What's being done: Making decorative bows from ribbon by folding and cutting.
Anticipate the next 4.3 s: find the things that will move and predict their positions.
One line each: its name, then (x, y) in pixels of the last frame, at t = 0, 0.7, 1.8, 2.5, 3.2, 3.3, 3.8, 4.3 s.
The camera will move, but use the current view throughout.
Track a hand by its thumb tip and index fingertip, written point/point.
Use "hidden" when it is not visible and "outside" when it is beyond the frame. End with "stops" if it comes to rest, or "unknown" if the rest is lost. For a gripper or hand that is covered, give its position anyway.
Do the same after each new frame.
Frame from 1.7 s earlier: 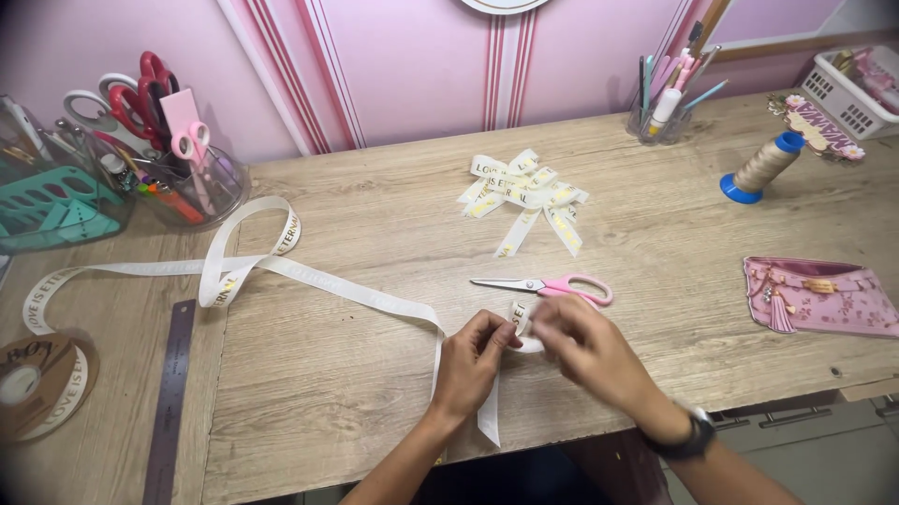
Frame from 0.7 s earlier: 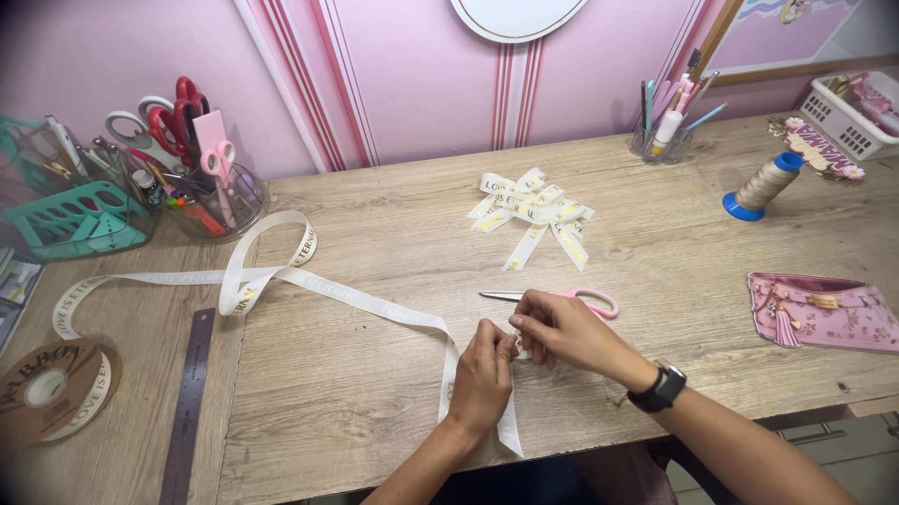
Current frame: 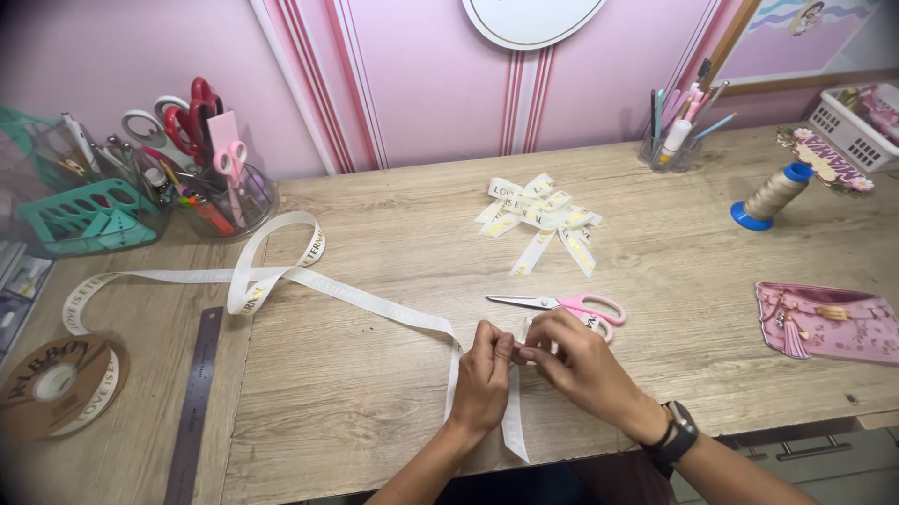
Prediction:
white printed ribbon bow: (517, 353) (512, 366) (517, 351) (529, 355) stops
left hand: (509, 334)/(509, 350) (493, 325)/(498, 341) (506, 353)/(496, 354) (522, 338)/(526, 346) (531, 366)/(525, 363) (528, 371)/(522, 371) (530, 373)/(526, 378) (522, 370)/(519, 372)
right hand: (523, 355)/(527, 349) (527, 343)/(533, 349) (527, 356)/(534, 345) (542, 373)/(536, 358) (516, 335)/(529, 347) (514, 341)/(529, 354) (527, 328)/(528, 326) (528, 385)/(532, 373)

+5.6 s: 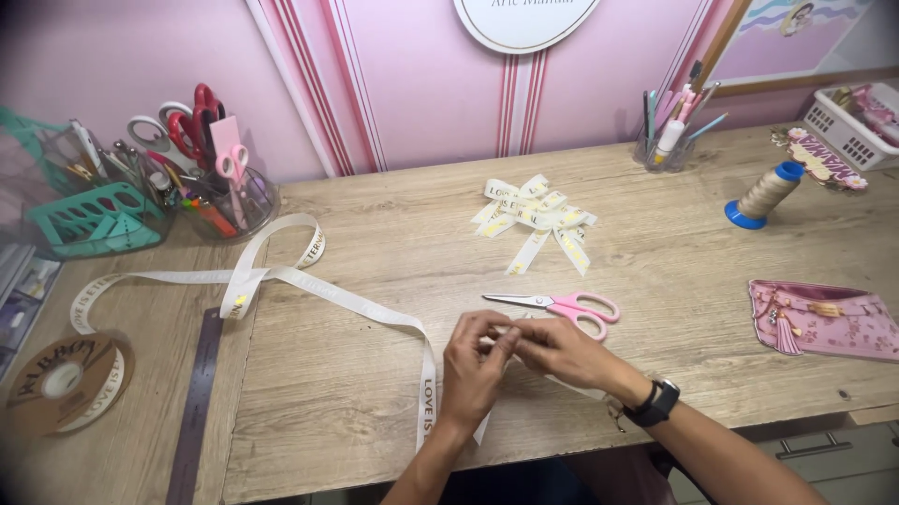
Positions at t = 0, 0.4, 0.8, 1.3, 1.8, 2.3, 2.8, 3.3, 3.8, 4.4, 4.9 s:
white printed ribbon bow: (517, 344) (522, 355) (507, 346) (501, 353) (502, 353) (502, 351) (500, 351) (499, 354) (499, 354) (502, 341) (519, 333)
pink-handled scissors: (553, 303) (553, 303) (557, 308) (574, 355) (574, 346) (571, 346) (570, 345) (587, 347) (618, 342) stops
left hand: (518, 334)/(513, 329) (516, 353)/(521, 345) (498, 334)/(497, 343) (488, 323)/(488, 330) (491, 328)/(491, 332) (492, 323)/(490, 327) (492, 320)/(489, 329) (431, 324)/(443, 308) (449, 362)/(479, 325) (476, 340)/(495, 314) (505, 329)/(498, 303)
right hand: (508, 350)/(508, 358) (519, 294)/(520, 314) (587, 327)/(576, 300) (604, 366)/(590, 324) (598, 363)/(593, 322) (598, 361)/(591, 325) (595, 359)/(590, 322) (616, 357)/(606, 325) (652, 353)/(636, 329) (543, 345)/(530, 301) (534, 326)/(531, 263)

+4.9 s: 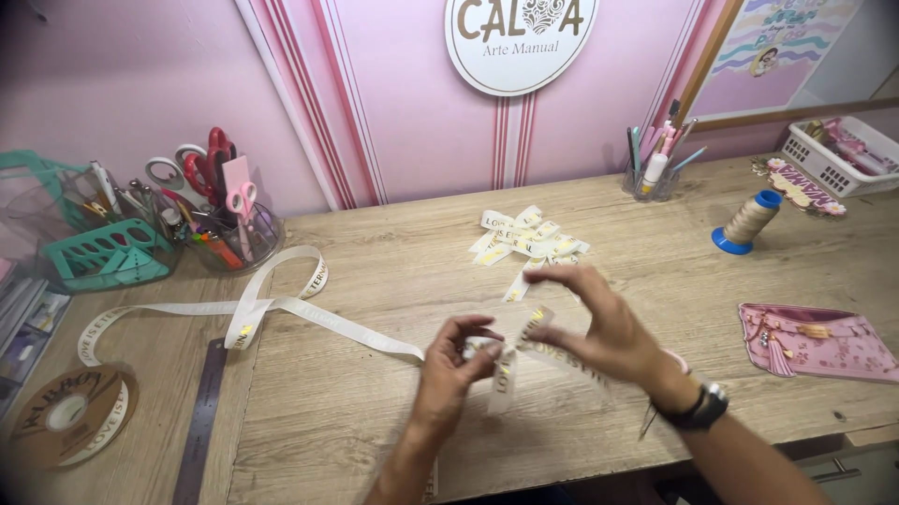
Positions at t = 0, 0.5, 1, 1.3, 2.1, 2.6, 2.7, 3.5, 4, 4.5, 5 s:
white printed ribbon bow: (514, 351) (520, 333) (543, 243) (522, 262) stops
long white printed ribbon: (292, 304) (292, 304) (292, 304) (292, 304) (271, 318) (287, 326) (282, 332) (315, 263) (346, 260) (344, 276) (328, 284)
left hand: (501, 349)/(495, 324) (512, 349)/(492, 297) (500, 306)/(472, 272) (415, 340)/(417, 318) (383, 406)/(346, 372) unknown
right hand: (528, 344)/(523, 284) (534, 334)/(526, 289) (550, 251)/(555, 220) (562, 243)/(577, 204) (432, 373)/(442, 363) (474, 333)/(490, 331) (485, 337)/(493, 332) (518, 254)/(469, 231) (505, 240)/(502, 247) (497, 260)/(483, 255) (464, 344)/(465, 319)

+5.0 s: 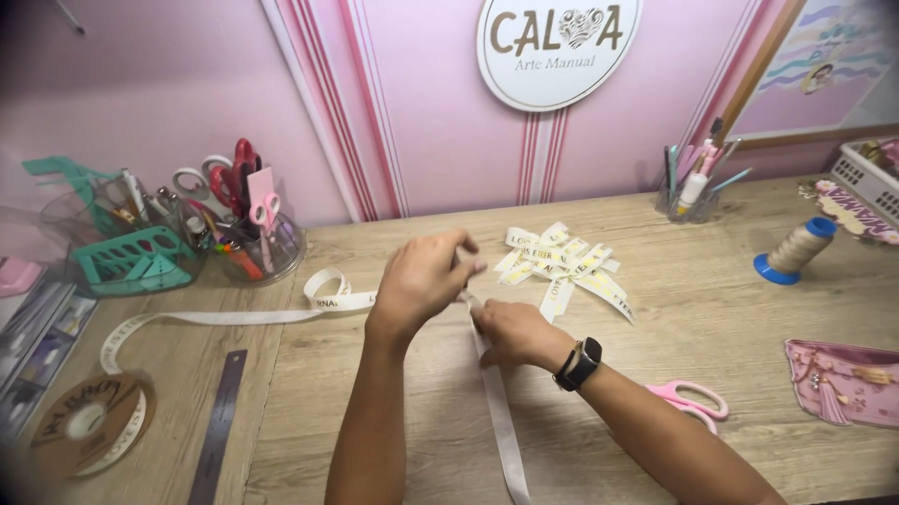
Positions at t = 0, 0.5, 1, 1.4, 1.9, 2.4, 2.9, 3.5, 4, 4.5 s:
long white printed ribbon: (351, 300) (363, 307) (381, 260) (370, 281) (375, 277) (375, 280) (328, 291) (351, 296) (361, 294) (365, 296)
left hand: (479, 270)/(477, 260) (480, 306)/(463, 295) (511, 279)/(486, 255) (526, 287)/(511, 257) (504, 236)/(513, 227) (509, 272)/(489, 235) (470, 259)/(489, 245) (436, 188)/(402, 151) (511, 201)/(472, 181) (502, 209)/(488, 209)
right hand: (486, 366)/(487, 339) (474, 334)/(484, 321) (535, 223)/(547, 201) (542, 217)/(543, 194) (564, 226)/(544, 194) (524, 240)/(519, 244) (583, 199)/(581, 225) (559, 211)/(531, 189) (541, 196)/(519, 205) (534, 199)/(535, 222)

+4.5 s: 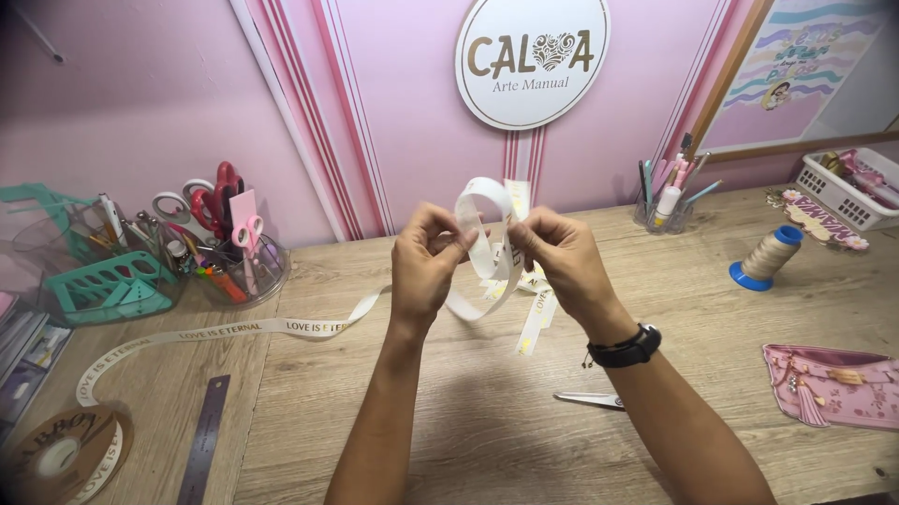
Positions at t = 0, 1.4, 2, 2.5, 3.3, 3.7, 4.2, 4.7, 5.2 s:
left hand: (478, 233)/(465, 233) (476, 242)/(469, 230) (471, 234)/(453, 208) (482, 237)/(462, 212) (485, 255)/(477, 240) (486, 261)/(485, 246) (479, 252)/(476, 243) (482, 250)/(477, 243) (485, 260)/(480, 252)
right hand: (509, 222)/(511, 244) (492, 240)/(491, 222) (496, 232)/(495, 237) (498, 228)/(501, 231) (488, 248)/(490, 239) (487, 247)/(490, 239) (483, 249)/(484, 241) (490, 242)/(489, 237) (487, 241)/(486, 240)

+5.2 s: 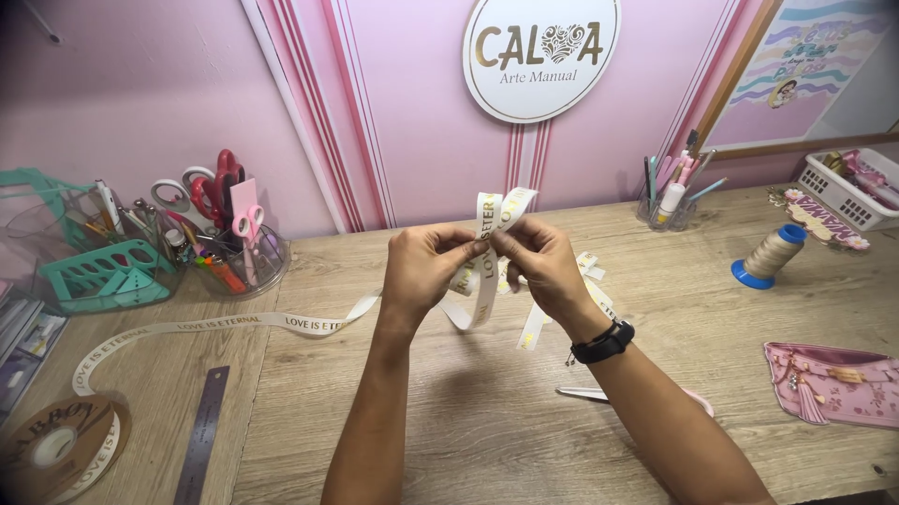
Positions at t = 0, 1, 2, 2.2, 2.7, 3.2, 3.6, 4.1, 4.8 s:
left hand: (492, 251)/(487, 242) (486, 234)/(481, 224) (493, 238)/(494, 227) (491, 229)/(494, 221) (480, 226)/(475, 219) (499, 231)/(484, 219) (502, 231)/(486, 225) (501, 245)/(490, 237) (492, 237)/(478, 238)

